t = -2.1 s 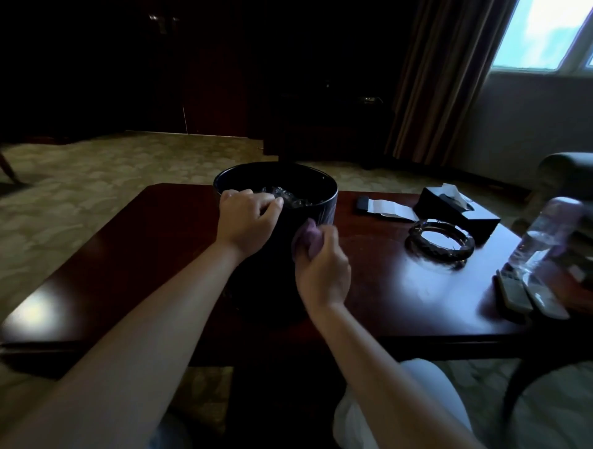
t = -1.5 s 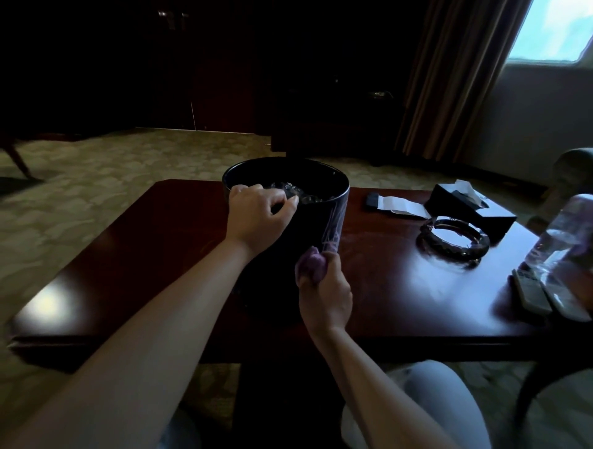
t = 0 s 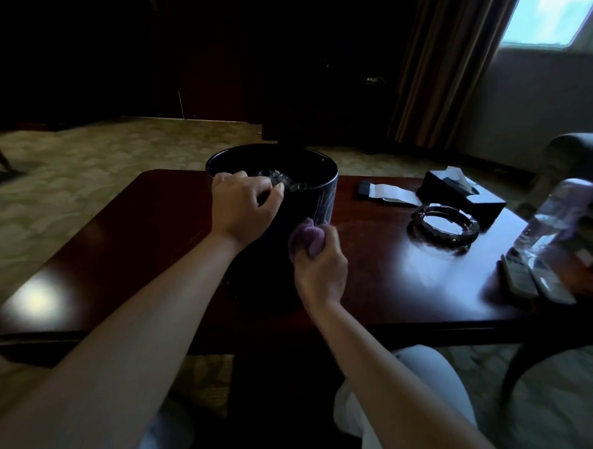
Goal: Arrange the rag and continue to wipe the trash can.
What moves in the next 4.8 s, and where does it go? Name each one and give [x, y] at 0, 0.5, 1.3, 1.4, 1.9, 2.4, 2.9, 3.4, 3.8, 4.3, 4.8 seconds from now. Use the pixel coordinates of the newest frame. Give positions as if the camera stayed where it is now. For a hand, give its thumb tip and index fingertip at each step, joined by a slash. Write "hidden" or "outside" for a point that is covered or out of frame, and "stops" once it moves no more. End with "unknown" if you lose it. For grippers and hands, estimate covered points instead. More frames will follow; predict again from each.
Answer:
purple rag: [308, 238] [307, 266] [304, 300] [309, 290] [309, 297] [326, 269] [319, 202] [310, 221] [310, 222] [306, 245] [305, 249]
right hand: [300, 232]/[307, 232] [301, 262]/[305, 260] [302, 291]/[304, 293] [306, 286]/[309, 289] [306, 286]/[310, 296] [318, 264]/[327, 262] [314, 194]/[321, 199] [312, 213]/[309, 208] [311, 211]/[309, 213] [305, 234]/[307, 235] [304, 241]/[305, 243]

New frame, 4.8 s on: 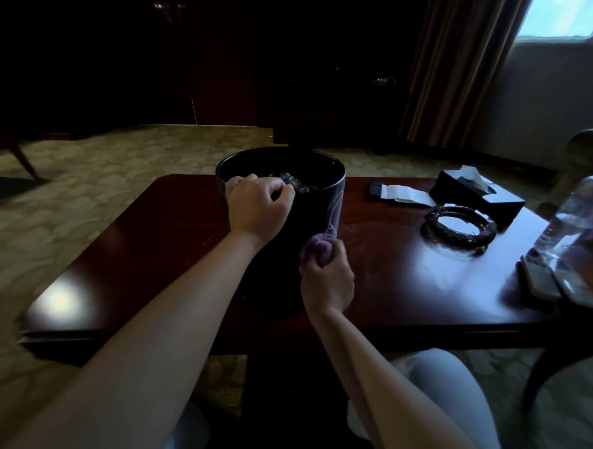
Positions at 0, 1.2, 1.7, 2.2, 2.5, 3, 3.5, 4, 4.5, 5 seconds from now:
purple rag: [317, 251] [317, 293] [316, 301] [313, 305] [327, 306] [309, 303] [315, 297] [326, 290] [309, 304] [309, 295]
left hand: [285, 183]/[274, 210] [285, 184]/[274, 210] [289, 183]/[276, 210] [289, 183]/[277, 209] [272, 179]/[260, 206] [284, 177]/[279, 204] [281, 180]/[277, 208] [283, 181]/[276, 208] [283, 183]/[272, 210] [276, 182]/[264, 210]
right hand: [316, 243]/[317, 245] [316, 286]/[311, 289] [318, 294]/[311, 299] [314, 298]/[311, 307] [328, 298]/[325, 304] [311, 295]/[308, 303] [320, 287]/[312, 298] [329, 278]/[321, 287] [307, 304]/[300, 304] [313, 298]/[306, 295]

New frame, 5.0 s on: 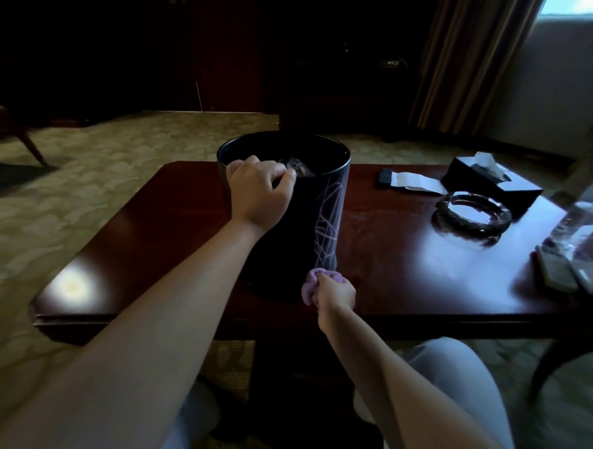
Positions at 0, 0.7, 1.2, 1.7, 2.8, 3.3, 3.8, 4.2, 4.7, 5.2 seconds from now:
purple rag: [319, 282] [324, 278] [327, 275] [330, 257] [332, 237] [324, 251] [334, 226] [333, 224] [327, 217] [319, 285]
left hand: [287, 166]/[275, 195] [290, 167]/[277, 196] [290, 166]/[278, 194] [291, 167]/[278, 195] [289, 167]/[279, 193] [289, 167]/[280, 194] [290, 167]/[277, 194] [288, 168]/[279, 196] [276, 155]/[295, 180] [296, 162]/[278, 194]
right hand: [323, 286]/[316, 282] [322, 278]/[319, 273] [326, 275]/[319, 271] [323, 254]/[325, 251] [322, 232]/[323, 232] [320, 249]/[319, 242] [326, 218]/[326, 217] [324, 218]/[325, 216] [319, 209]/[324, 209] [310, 281]/[310, 279]

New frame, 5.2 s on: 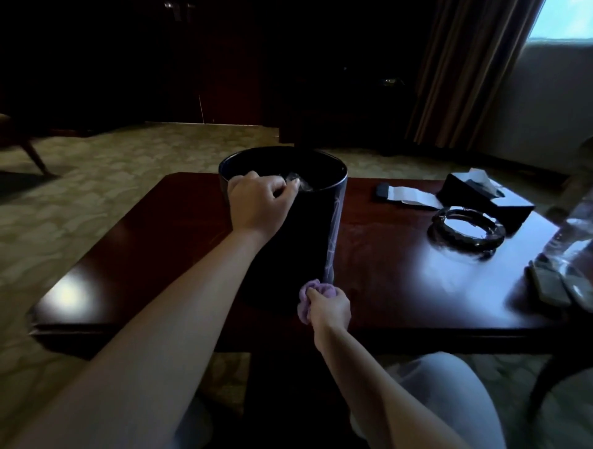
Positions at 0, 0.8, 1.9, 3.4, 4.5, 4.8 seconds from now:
black trash can: [284, 228] [282, 223] [272, 229] stops
purple rag: [315, 297] [322, 303] [321, 311] [291, 310] [312, 305] [320, 296]
left hand: [294, 177]/[277, 207] [273, 181]/[265, 204] [259, 180]/[247, 205] [269, 177]/[251, 209] stops
right hand: [306, 293]/[307, 291] [319, 293]/[319, 296] [316, 307]/[316, 303] [290, 302]/[287, 303] [310, 306]/[308, 301] [313, 298]/[310, 293]

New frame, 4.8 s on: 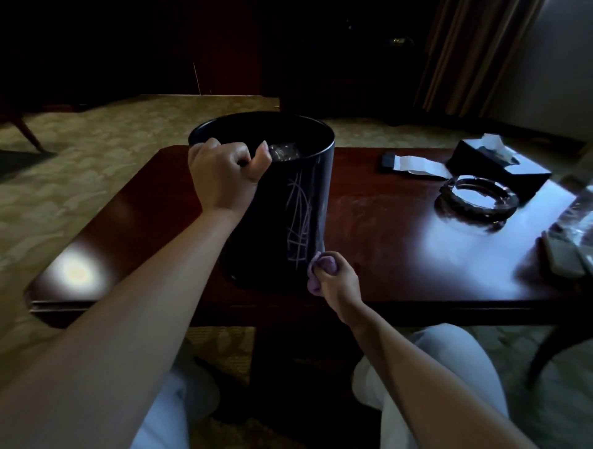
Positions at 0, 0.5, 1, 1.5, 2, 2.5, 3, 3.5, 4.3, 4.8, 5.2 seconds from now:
purple rag: [321, 270] [321, 269] [323, 261] [315, 273] [301, 282] [305, 273] [299, 272] [301, 269] [305, 258] [305, 254] [309, 251]
right hand: [314, 273]/[310, 268] [317, 269]/[313, 266] [318, 263]/[314, 251] [310, 265]/[307, 268] [295, 273]/[295, 272] [300, 263]/[301, 263] [299, 263]/[298, 262] [299, 261]/[299, 259] [301, 249]/[303, 250] [301, 248]/[301, 248] [302, 242]/[306, 244]

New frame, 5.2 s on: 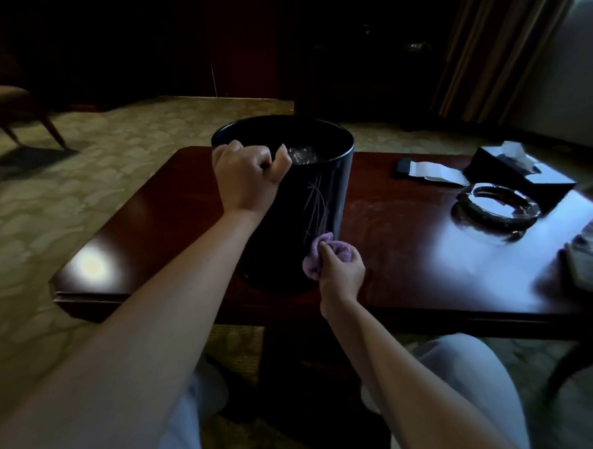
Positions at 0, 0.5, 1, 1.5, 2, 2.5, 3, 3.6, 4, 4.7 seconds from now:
purple rag: [324, 254] [329, 248] [324, 247] [326, 241] [332, 231] [310, 243] [325, 217] [325, 188] [321, 188] [330, 213]
left hand: [278, 144]/[264, 178] [276, 146]/[264, 180] [276, 145]/[262, 180] [276, 146]/[262, 179] [276, 147]/[264, 181] [275, 146]/[263, 181] [275, 145]/[264, 179] [261, 135]/[266, 174] [262, 135]/[267, 175] [270, 148]/[262, 178]
right hand: [318, 244]/[322, 246] [318, 234]/[323, 236] [314, 233]/[321, 237] [320, 230]/[327, 233] [323, 218]/[332, 222] [302, 236]/[310, 235] [318, 213]/[328, 206] [315, 182]/[326, 181] [310, 183]/[322, 177] [320, 203]/[328, 204]

